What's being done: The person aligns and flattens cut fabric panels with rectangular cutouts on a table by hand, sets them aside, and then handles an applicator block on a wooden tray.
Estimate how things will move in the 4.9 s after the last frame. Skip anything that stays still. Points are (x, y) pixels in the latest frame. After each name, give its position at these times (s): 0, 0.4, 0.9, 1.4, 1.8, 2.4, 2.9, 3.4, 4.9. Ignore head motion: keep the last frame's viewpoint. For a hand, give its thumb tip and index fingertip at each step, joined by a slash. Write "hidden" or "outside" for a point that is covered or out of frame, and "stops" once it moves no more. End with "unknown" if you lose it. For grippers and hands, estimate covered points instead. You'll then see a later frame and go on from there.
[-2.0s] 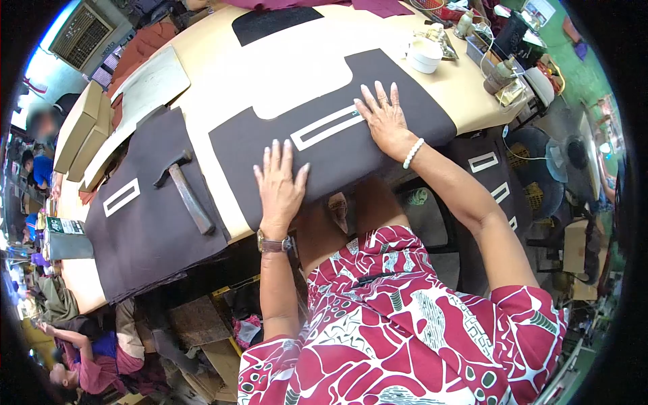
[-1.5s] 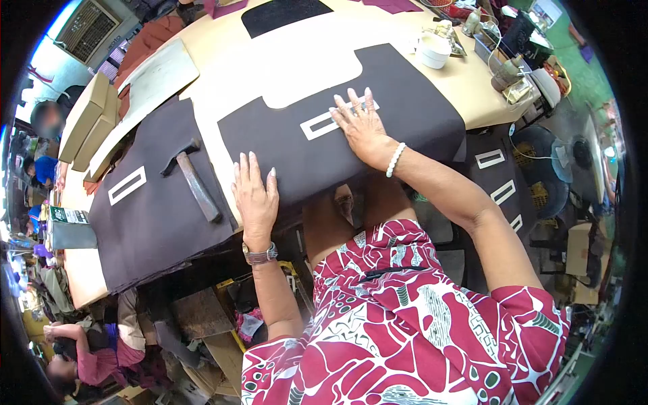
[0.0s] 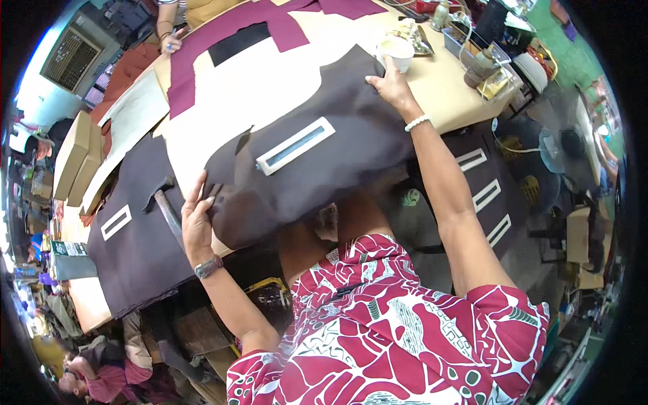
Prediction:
dark fabric panel with rectangular cutout: (299, 152) (402, 187) (482, 238) (464, 183) (455, 181) (464, 169) stops
dark fabric panel with rectangular cutout: (132, 228) (132, 228) (132, 228) (132, 228) (132, 228) (132, 228) (132, 228) (123, 241) (168, 216)
left hand: (211, 202)/(200, 172) (270, 229)/(265, 198) (423, 238)/(432, 215) (413, 205)/(405, 178) (405, 201)/(390, 181) (349, 193)/(349, 176) (153, 238)/(145, 230) (165, 234)/(158, 226) (234, 181)/(234, 174)
right hand: (367, 76)/(382, 49) (473, 151)/(489, 128) (538, 222)/(545, 205) (501, 148)/(512, 138) (490, 149)/(498, 137) (445, 105)/(473, 95) (215, 220)/(196, 193) (161, 221)/(156, 174) (215, 153)/(245, 110)

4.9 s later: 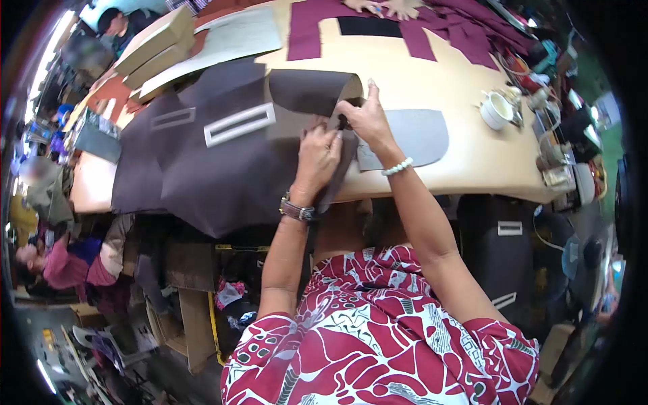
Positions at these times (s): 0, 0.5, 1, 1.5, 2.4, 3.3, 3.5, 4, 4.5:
dark fabric panel with rectangular cutout: (243, 137) (384, 175) (394, 162) (397, 148) (394, 154) (397, 148) (398, 149) (399, 149) (390, 150)
left hand: (339, 137)/(338, 132) (402, 180)/(393, 152) (335, 140)/(325, 125) (361, 131)/(346, 108) (379, 161)/(362, 129) unknown
right hand: (336, 104)/(372, 85) (468, 136)/(483, 120) (483, 140)/(495, 123) (483, 138)/(495, 119) (492, 110)/(502, 113) (443, 156)/(427, 137) (440, 155)/(433, 133) (441, 153)/(434, 130) (422, 157)/(415, 132)

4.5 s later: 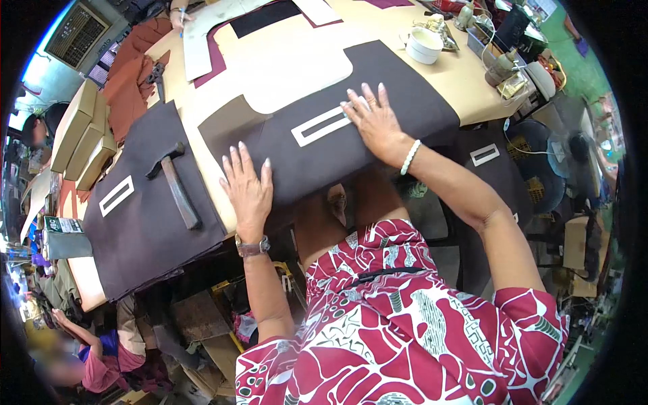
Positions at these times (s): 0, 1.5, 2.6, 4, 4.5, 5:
dark fabric panel with rectangular cutout: (328, 132) (336, 124) (336, 125) (526, 267) (504, 196) (504, 192)
left hand: (266, 164)/(239, 146) (238, 153)/(220, 135) (246, 155)/(231, 135) (486, 251)/(504, 226) (454, 210)/(456, 181) (438, 211)/(429, 180)
right hand: (361, 125)/(344, 103) (391, 62)/(408, 42) (397, 69)/(404, 52) (571, 261)/(579, 247) (535, 176)/(542, 162) (488, 118)/(504, 103)

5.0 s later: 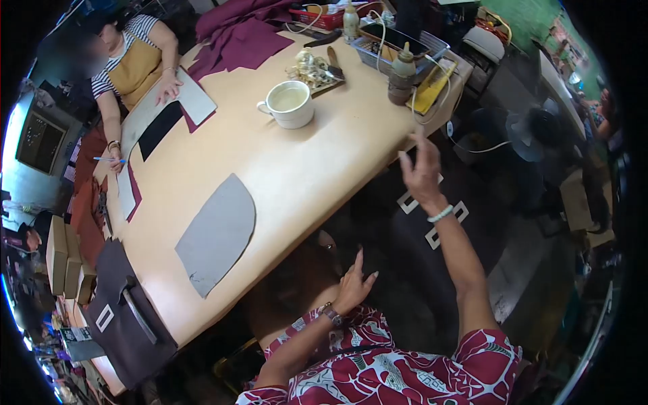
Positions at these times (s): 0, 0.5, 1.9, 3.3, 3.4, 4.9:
wooden tray with glue-crusted applicator block and brush: (313, 71) (316, 61) (168, 275) (168, 271) stops
left hand: (375, 275)/(357, 245) (330, 294)/(313, 276) (151, 288)/(139, 271) (167, 286)/(157, 274) stops
right hand: (404, 154)/(420, 128) (300, 69)/(334, 37) (167, 267)/(138, 252) (183, 279)/(169, 267) (185, 280)/(174, 269) (185, 310)/(179, 282)

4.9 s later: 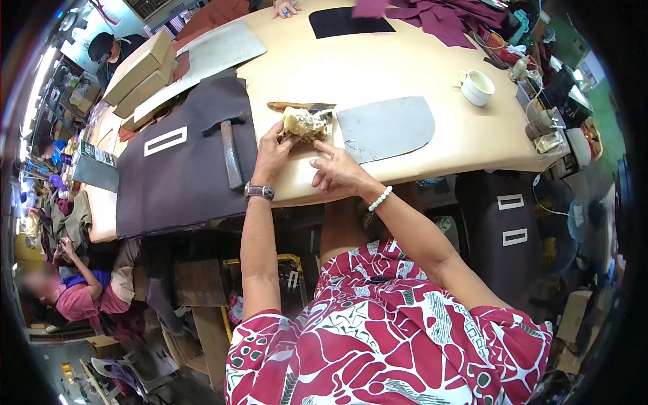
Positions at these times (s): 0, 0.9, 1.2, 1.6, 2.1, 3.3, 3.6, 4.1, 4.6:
right hand: (314, 162)/(316, 138) (334, 152)/(327, 138) (309, 155)/(304, 123) (298, 165)/(315, 125) (319, 134)/(318, 139) (307, 158)/(314, 134) (322, 128)/(319, 104) (326, 150)/(329, 137) (321, 136)/(310, 119)

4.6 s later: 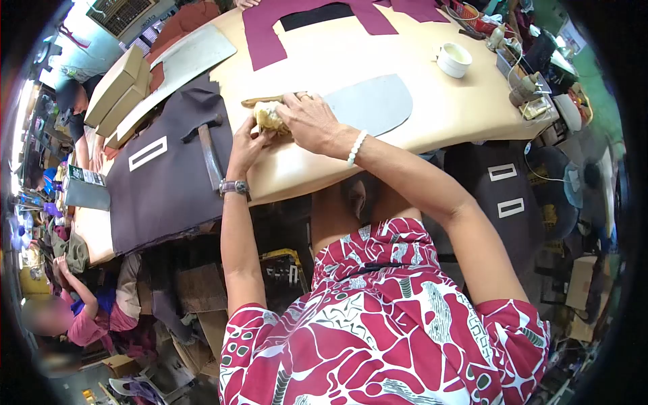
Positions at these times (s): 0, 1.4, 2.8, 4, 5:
wooden tray with glue-crusted applicator block and brush: (271, 117) (279, 123) (284, 117) (279, 86) (282, 85)
left hand: (272, 130)/(265, 110) (280, 144)/(248, 128) (259, 135)/(257, 128) (277, 116)/(250, 111) (272, 102)/(265, 97)
right hand: (293, 127)/(280, 111) (285, 143)/(286, 105) (310, 122)/(340, 84) (427, 106)/(445, 84) (308, 77)/(324, 61)

